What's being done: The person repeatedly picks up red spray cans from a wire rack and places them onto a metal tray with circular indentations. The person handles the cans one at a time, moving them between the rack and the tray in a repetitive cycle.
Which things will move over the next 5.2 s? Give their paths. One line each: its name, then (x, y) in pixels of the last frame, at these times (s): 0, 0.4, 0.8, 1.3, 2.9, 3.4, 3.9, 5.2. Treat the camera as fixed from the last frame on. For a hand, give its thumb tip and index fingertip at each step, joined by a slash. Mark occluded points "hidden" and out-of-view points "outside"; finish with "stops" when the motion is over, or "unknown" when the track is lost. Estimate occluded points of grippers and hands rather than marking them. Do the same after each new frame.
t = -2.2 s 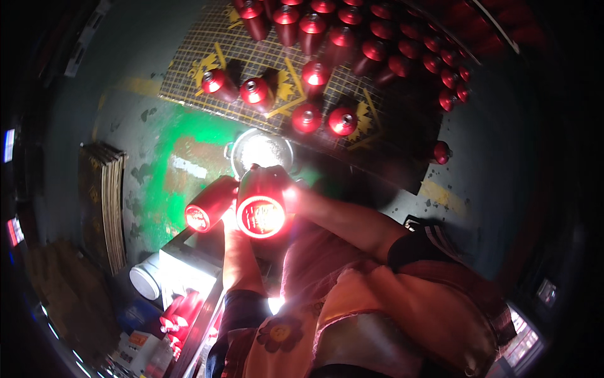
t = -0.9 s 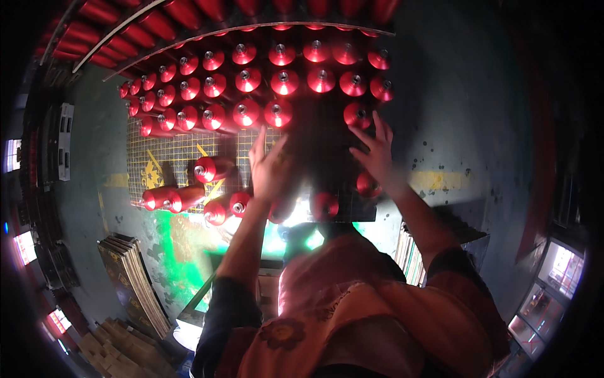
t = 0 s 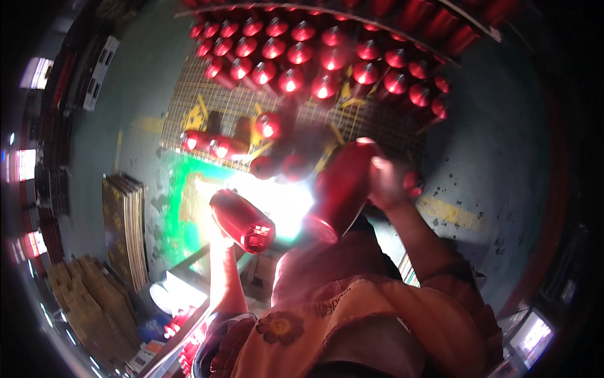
red metal can: (243, 222) (210, 224) (199, 230) (308, 143) (383, 140) stops
red metal can: (340, 192) (227, 206) (212, 214) (394, 132) hidden (365, 154) (365, 154) (432, 132)
red metal can: hidden hidden hidden hidden (228, 144) (194, 232) (196, 233) (313, 112)
red metal can: hidden hidden hidden hidden (324, 118) (244, 199) (231, 200) (365, 131)
left hand: (220, 205)/(224, 186) (209, 227)/(216, 216) (209, 227)/(210, 215) (282, 128)/(275, 108) (189, 150)/(191, 131) (203, 231)/(205, 214) (207, 227)/(210, 222) (321, 122)/(322, 107)
right hand: (372, 159)/(359, 141) (229, 207)/(220, 205) (220, 208)/(212, 201) (411, 133)/(414, 112) (349, 95)/(344, 75) (236, 184)/(221, 196) (222, 192)/(207, 204) (421, 140)/(423, 126)

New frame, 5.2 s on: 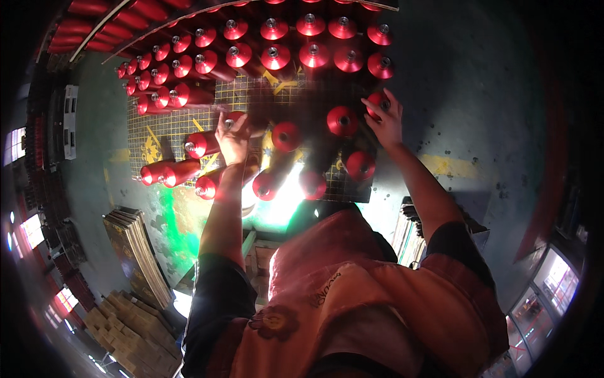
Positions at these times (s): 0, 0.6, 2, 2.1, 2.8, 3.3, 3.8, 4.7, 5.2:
red metal can: (266, 184) (265, 175) (302, 339) (301, 343) (258, 339) (265, 333) (265, 333) hidden hidden
red metal can: (312, 184) (312, 184) (317, 349) (310, 355) (257, 368) (248, 369) (249, 370) hidden hidden
red metal can: (231, 180) (231, 180) (316, 352) (319, 357) (273, 358) outside (224, 343) hidden hidden
red metal can: (359, 164) hidden (342, 335) (332, 342) (270, 356) (270, 354) outside (253, 369) (257, 357)
left hand: (249, 129)/(245, 114) (280, 163)/(272, 150) (304, 358)/(299, 356) (302, 361)/(298, 360) (258, 362)/(254, 360) outside (208, 353)/(207, 352) (255, 361)/(248, 362) (256, 359)/(250, 359)
right hand: (368, 116)/(364, 100) (342, 157)/(340, 149) (326, 340)/(319, 338) (318, 347)/(311, 345) (258, 356)/(254, 356) (254, 351)/(248, 349) outside (243, 369)/(241, 369) (244, 357)/(239, 356)

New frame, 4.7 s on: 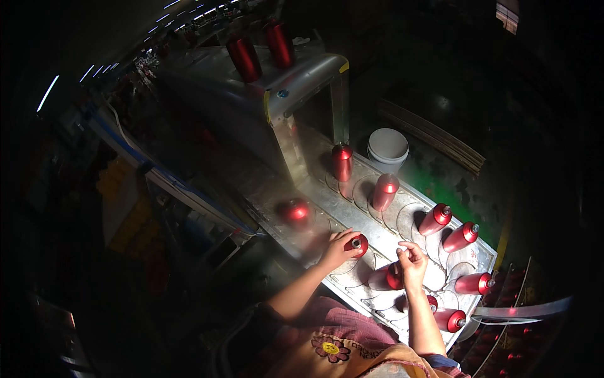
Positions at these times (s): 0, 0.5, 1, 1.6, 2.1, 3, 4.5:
red metal can: hidden hidden hidden (513, 358) hidden hidden (361, 306)
red metal can: hidden hidden hidden (507, 369) (507, 369) (508, 368) (418, 333)
red metal can: (389, 277) (393, 291) (423, 322) hidden hidden hidden hidden
red metal can: hidden hidden hidden (507, 331) (507, 331) (503, 335) (368, 271)
red metal can: hidden hidden hidden (498, 356) (498, 356) (493, 362) (408, 300)
left hand: (357, 252)/(358, 233) (375, 272)/(380, 261) (417, 334)/(419, 327) (466, 353)/(466, 353) (515, 339)/(517, 340) (514, 341)/(516, 339) (375, 284)/(377, 277)
right hand: (398, 253)/(398, 247) (410, 270)/(414, 262) (449, 377)/(457, 372) outside (511, 345)/(515, 343) (502, 366)/(501, 368) (412, 311)/(417, 304)

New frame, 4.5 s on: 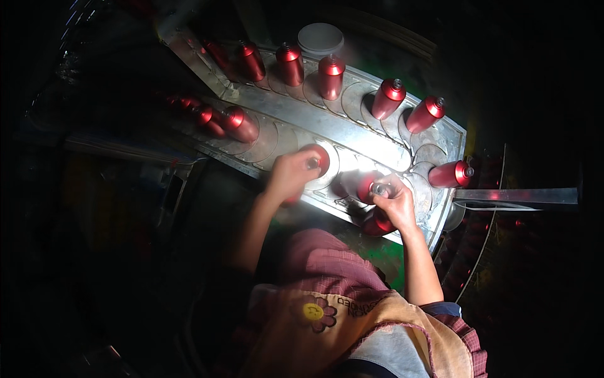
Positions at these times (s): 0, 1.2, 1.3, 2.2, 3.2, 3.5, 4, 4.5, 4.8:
red metal can: (510, 185) (510, 185) (510, 185) (510, 185) (510, 185) (510, 183) (517, 193) (489, 263) (437, 287)
red metal can: (505, 208) (505, 208) (505, 208) (505, 208) (508, 205) (502, 193) (507, 201) (465, 257) (411, 305)
red metal can: (480, 302) (480, 302) (480, 302) (480, 302) (474, 314) (477, 309) (482, 295) (470, 305) (452, 320)
red metal can: hidden hidden hidden (485, 307) (479, 310) (482, 303) (487, 287) (485, 291) (461, 303)
left hand: (315, 170)/(316, 161) (433, 272)/(431, 271) (447, 280)/(446, 278) (511, 253)/(510, 254) (514, 208)/(517, 205) (515, 188)/(512, 176) (519, 197)/(520, 191) (490, 263)/(492, 258) (438, 295)/(442, 288)
right hand: (373, 196)/(376, 187) (459, 292)/(465, 287) (459, 300)/(465, 296) (491, 309)/(492, 311) (486, 308)/(485, 310) (488, 300)/(488, 301) (491, 288)/(491, 287) (483, 296)/(486, 294) (461, 309)/(465, 303)

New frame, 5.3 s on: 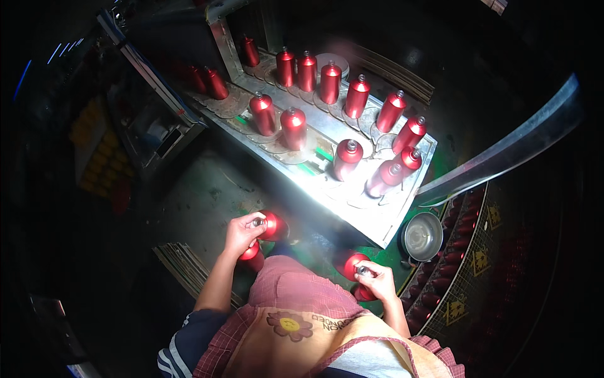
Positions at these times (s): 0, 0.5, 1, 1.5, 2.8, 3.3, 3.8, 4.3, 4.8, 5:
red metal can: (271, 227) (228, 80) (242, 80) hidden hidden hidden hidden hidden hidden hidden
red metal can: (251, 255) (214, 101) (238, 109) (260, 33) (249, 66) (251, 55) (251, 55) (251, 55) (262, 80) (253, 92)
red metal can: (364, 291) (276, 184) (347, 209) hidden (281, 91) (290, 68) (290, 68) (290, 68) (290, 68) (300, 86)
red metal can: (355, 266) (264, 149) (334, 173) (349, 68) (268, 63) stops
left hand: (265, 225)/(266, 218) (229, 78)/(232, 74) (253, 84)/(255, 79) (275, 1)/(283, 1) (254, 73)/(261, 70) (283, 49)/(288, 41) (273, 51)/(277, 47) (274, 44)/(278, 36) (264, 81)/(263, 77) (255, 94)/(255, 90)
right hand: (356, 277)/(357, 266) (279, 178)/(281, 167) (334, 201)/(336, 190) (394, 112)/(396, 96) (297, 85)/(300, 81) (334, 94)/(338, 89) (337, 129)/(340, 125) (367, 159)/(372, 156) (317, 107)/(331, 98) (308, 96)/(322, 88)

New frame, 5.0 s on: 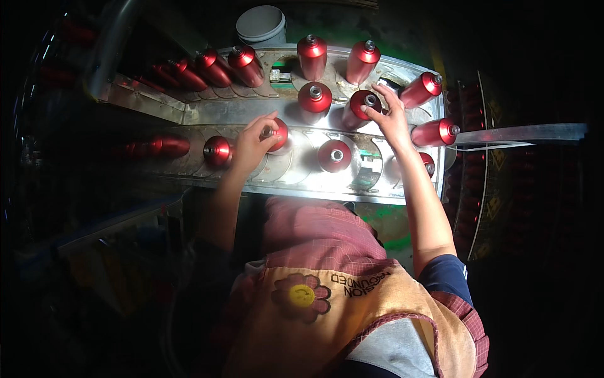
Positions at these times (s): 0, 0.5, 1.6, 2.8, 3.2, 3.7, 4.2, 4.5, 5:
red metal can: (273, 135) (246, 160) hidden hidden hidden hidden hidden hidden hidden
red metal can: (361, 109) (354, 107) (406, 120) hidden hidden hidden hidden hidden hidden
red metal can: (314, 100) (308, 100) (341, 166) hidden hidden hidden hidden hidden hidden
red metal can: hidden hidden hidden hidden (554, 239) (552, 238) (545, 191) (511, 162) (518, 154)
red metal can: hidden hidden hidden hidden (538, 278) (537, 280) (543, 229) (528, 193) (529, 185)
left hand: (278, 138)/(273, 130) (315, 108)/(320, 84) (334, 162)/(331, 145) (528, 237)/(522, 238) (549, 235)/(553, 235) (545, 240)/(549, 242) (540, 180)/(535, 179) (504, 161)/(502, 160) (509, 151)/(509, 158)
right hand: (363, 109)/(374, 86) (348, 105)/(353, 90) (485, 187)/(492, 169) (520, 279)/(521, 275) (533, 274)/(538, 275) (532, 278)/(536, 278) (539, 231)/(535, 223) (523, 189)/(521, 179) (524, 175)/(519, 168)

